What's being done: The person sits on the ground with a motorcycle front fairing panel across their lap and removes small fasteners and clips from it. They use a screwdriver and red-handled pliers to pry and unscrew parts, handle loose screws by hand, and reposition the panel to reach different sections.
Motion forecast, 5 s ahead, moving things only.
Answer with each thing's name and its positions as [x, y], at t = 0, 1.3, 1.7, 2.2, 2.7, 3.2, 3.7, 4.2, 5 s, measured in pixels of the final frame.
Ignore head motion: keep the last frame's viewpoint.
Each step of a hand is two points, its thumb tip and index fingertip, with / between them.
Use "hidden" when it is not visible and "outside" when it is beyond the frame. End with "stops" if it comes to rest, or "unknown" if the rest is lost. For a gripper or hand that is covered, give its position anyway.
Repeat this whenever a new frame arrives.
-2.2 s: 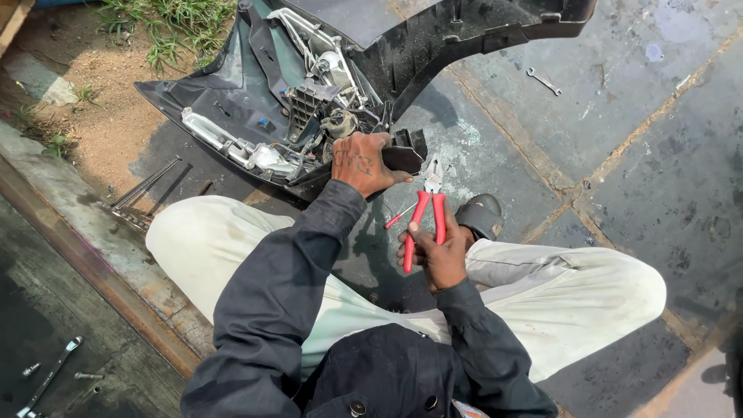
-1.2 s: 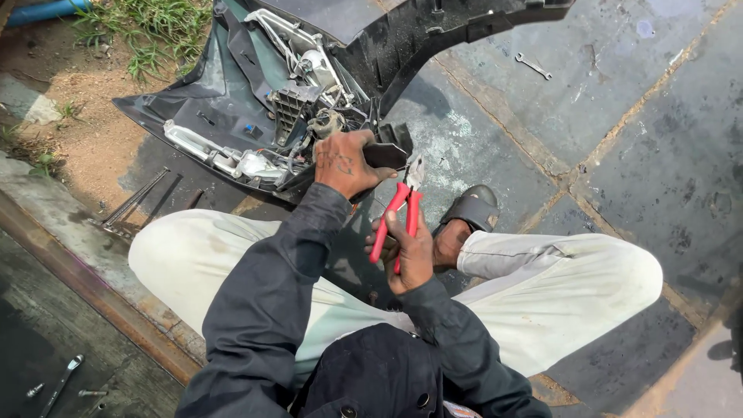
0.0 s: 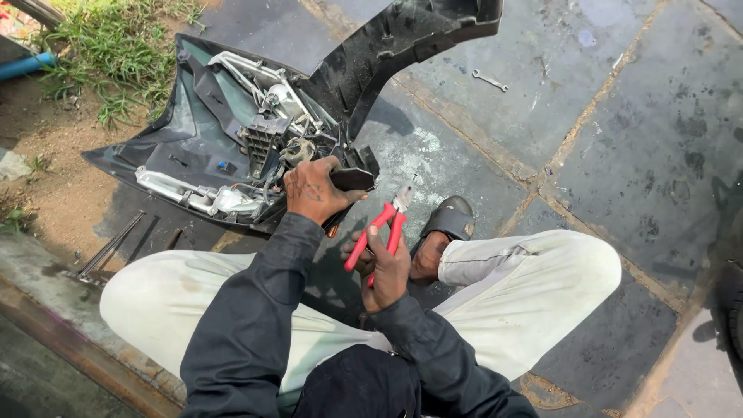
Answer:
black motorcycle front fairing panel: [290, 139] [289, 146] [295, 150] [297, 163] [310, 149] [312, 145] [279, 128] [264, 100] [278, 111]
red-handled pliers: [385, 226] [385, 256] stops
left hand: [366, 196]/[338, 177] [331, 182]/[327, 170] [341, 177]/[336, 166] [190, 180]/[144, 216] [215, 188]/[195, 211] [201, 176]/[177, 201] [191, 130]/[138, 115] [227, 131]/[165, 113] [147, 89]/[169, 118]
right hand: [369, 229]/[371, 223] [385, 172]/[386, 156] [390, 170]/[391, 155] [401, 159]/[417, 146] [398, 177]/[435, 155] [380, 171]/[432, 152] [416, 176]/[406, 171] [383, 182]/[370, 170] [384, 166]/[383, 168]

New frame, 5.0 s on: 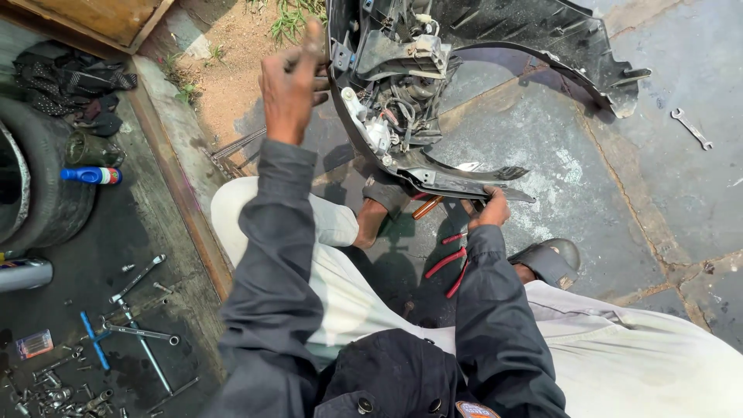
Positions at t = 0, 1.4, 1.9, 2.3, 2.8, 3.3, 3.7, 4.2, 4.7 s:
black motorcycle front fairing panel: [412, 93] [421, 124] [421, 127] [417, 157] [420, 176] [408, 130] [423, 118] [418, 111] [425, 117]
left hand: [315, 42]/[320, 70] [362, 39]/[344, 19] [352, 83]/[329, 71] [373, 179]/[340, 171] [349, 176]/[320, 148] [342, 195]/[331, 193] [353, 194]/[340, 190] [341, 181]/[335, 185] [333, 177]/[334, 183]

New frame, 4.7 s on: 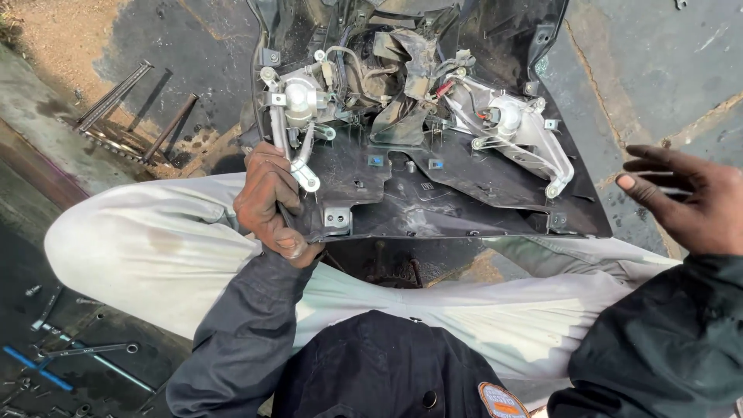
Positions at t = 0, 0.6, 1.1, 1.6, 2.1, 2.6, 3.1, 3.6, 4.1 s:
black motorcycle front fairing panel: [403, 93] [415, 87] [412, 88] [389, 94] [399, 96] [399, 90] [422, 91] [407, 86] [402, 81]
left hand: [292, 245]/[288, 209] [290, 234]/[296, 204] [323, 225]/[310, 207] [223, 179]/[230, 125] [310, 139]/[275, 121] [326, 148]/[279, 116] [327, 57]/[256, 16] [292, 28]/[252, 13] [292, 27]/[251, 9]
right hand: [622, 176]/[633, 148] [578, 127]/[583, 119] [542, 125]/[568, 126] [397, 130]/[393, 119] [317, 141]/[311, 140] [329, 140]/[326, 126] [531, 126]/[569, 86] [524, 140]/[543, 116] [526, 140]/[546, 114]

